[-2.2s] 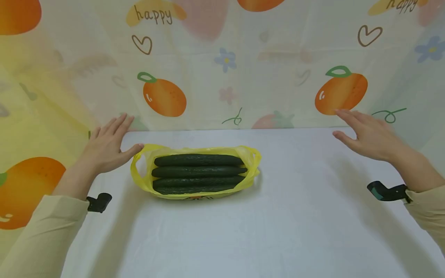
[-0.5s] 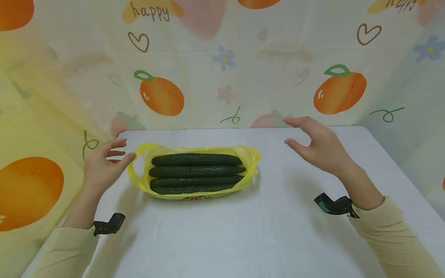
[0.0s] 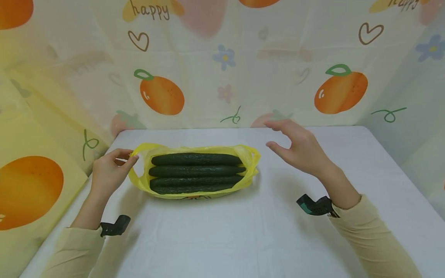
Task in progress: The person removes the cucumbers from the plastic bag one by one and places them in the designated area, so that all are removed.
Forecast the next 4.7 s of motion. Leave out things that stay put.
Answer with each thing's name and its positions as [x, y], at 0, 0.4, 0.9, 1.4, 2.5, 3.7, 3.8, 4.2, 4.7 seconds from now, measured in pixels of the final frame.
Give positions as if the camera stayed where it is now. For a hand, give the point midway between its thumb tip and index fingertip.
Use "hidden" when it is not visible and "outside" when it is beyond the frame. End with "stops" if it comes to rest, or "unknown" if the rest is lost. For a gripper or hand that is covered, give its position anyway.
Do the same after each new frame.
right hand: [263, 136] [248, 136] [224, 142] [206, 153] [202, 168] [200, 171] [200, 170] [200, 168] [201, 165]

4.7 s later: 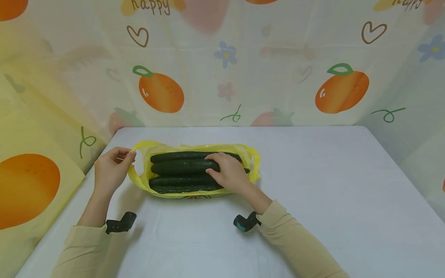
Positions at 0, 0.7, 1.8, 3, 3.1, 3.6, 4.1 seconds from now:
dark green cucumber: [199, 166] [192, 156] [217, 140] [263, 137] [267, 136] [283, 134] [295, 135]
right hand: [201, 165] [200, 154] [228, 140] [269, 138] [273, 137] [286, 135] [298, 135]

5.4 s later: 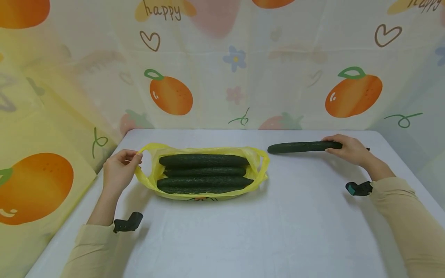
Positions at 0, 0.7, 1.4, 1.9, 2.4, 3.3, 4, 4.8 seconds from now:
right hand: [319, 146] [319, 148] [317, 150] [316, 150] [315, 148] [314, 140] [300, 136] [279, 131]

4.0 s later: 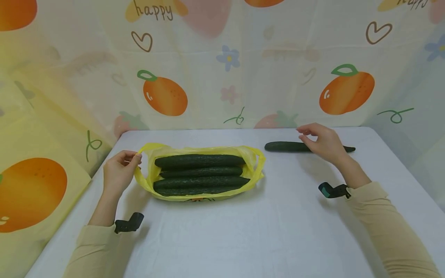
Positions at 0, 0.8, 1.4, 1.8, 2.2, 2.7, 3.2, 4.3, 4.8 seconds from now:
right hand: [295, 134] [274, 130] [251, 130] [231, 134] [214, 139] [205, 147] [202, 152] [200, 159] [200, 160]

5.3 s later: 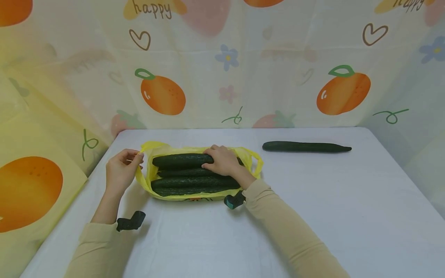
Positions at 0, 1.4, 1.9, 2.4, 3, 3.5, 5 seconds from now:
dark green cucumber: [197, 161] [189, 156] [183, 154] [194, 149] [216, 141] [236, 139] [289, 142]
right hand: [199, 160] [194, 156] [191, 154] [200, 149] [221, 143] [239, 141] [289, 144]

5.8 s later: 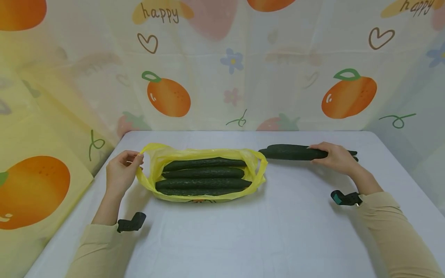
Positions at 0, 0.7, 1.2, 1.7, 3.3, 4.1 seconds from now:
dark green cucumber: [306, 154] [312, 157] stops
right hand: [305, 155] [311, 157] [313, 158] stops

